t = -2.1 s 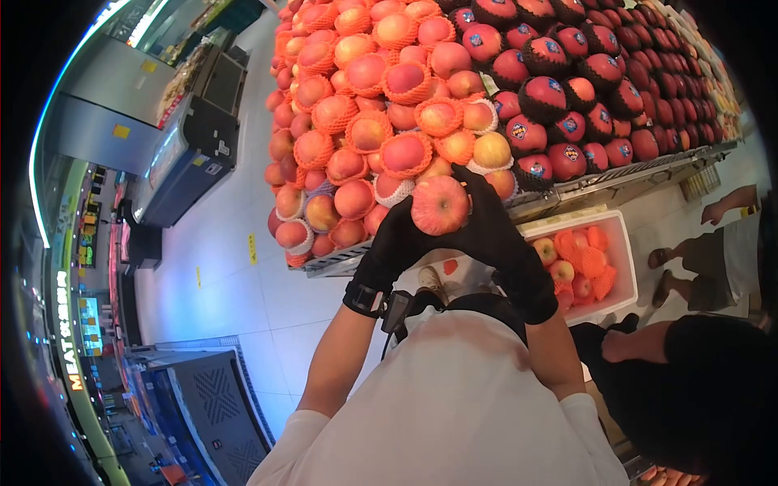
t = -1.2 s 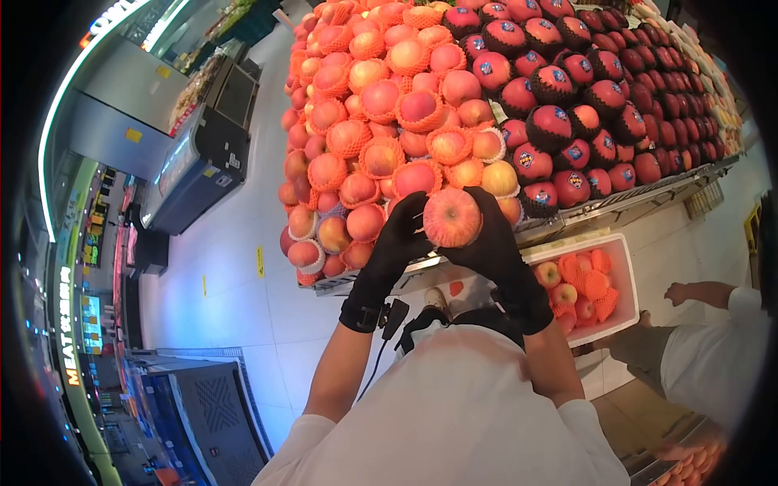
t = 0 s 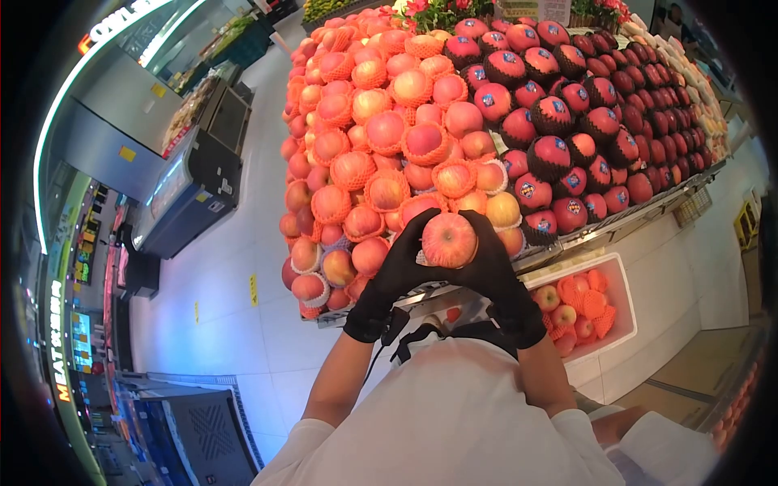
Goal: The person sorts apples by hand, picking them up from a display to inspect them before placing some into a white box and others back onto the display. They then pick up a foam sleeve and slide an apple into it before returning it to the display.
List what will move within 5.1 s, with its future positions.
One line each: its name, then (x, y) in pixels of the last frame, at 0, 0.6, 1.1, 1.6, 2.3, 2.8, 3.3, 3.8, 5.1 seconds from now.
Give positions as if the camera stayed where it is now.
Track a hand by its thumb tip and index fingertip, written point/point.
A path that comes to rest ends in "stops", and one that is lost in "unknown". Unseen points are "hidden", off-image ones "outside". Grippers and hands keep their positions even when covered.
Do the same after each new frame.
red-yellow apple: (449, 241) (420, 218) (407, 212) (414, 220) (413, 226) (428, 232) (424, 245) (457, 260) (486, 284)
orange foam net sleeve: hidden hidden hidden hidden hidden hidden hidden (597, 302) (540, 257)
left hand: (455, 277)/(439, 215) (425, 231)/(424, 207) (417, 237)/(427, 217) (423, 250)/(432, 230) (422, 248)/(421, 234) (452, 250)/(435, 232) (399, 249)/(444, 242) (464, 281)/(456, 250) (485, 303)/(483, 270)
right hand: (434, 271)/(456, 219) (446, 262)/(465, 212) (492, 284)/(490, 274) (557, 305)/(555, 305) (573, 328)/(572, 331) (570, 291)/(575, 293) (570, 295)/(573, 297) (588, 308)/(591, 301) (551, 268)/(553, 247)

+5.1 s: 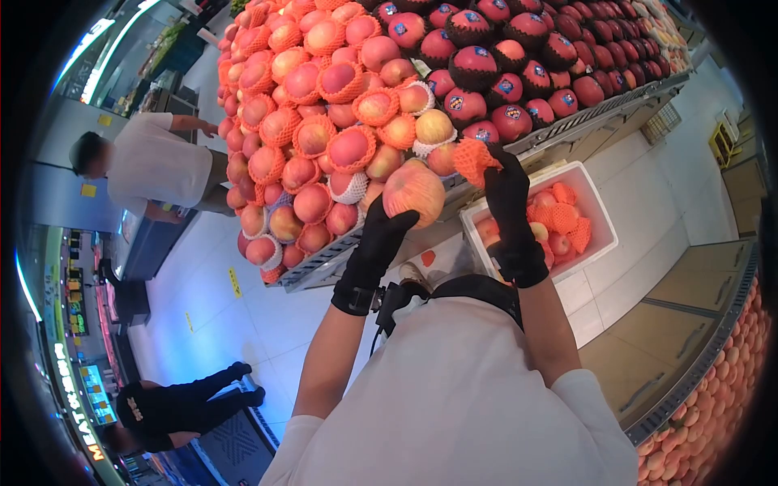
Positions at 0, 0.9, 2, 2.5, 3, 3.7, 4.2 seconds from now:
red-yellow apple: (413, 194) (420, 195) (402, 200) (415, 197) (429, 190) (423, 187) (405, 185)
orange foam net sleeve: (475, 160) (424, 157) (418, 181) (414, 174) (407, 170) (407, 166) (388, 179)
left hand: (414, 212)/(410, 182) (417, 209)/(420, 182) (408, 197)/(406, 185) (390, 196)/(408, 198) (401, 203)/(390, 185) (398, 207)/(395, 169) (382, 230)/(379, 198)
right hand: (491, 170)/(488, 148) (444, 182)/(449, 172) (430, 192)/(437, 182) (437, 188)/(430, 178) (432, 201)/(435, 165) (422, 188)/(424, 165) (395, 203)/(409, 154)

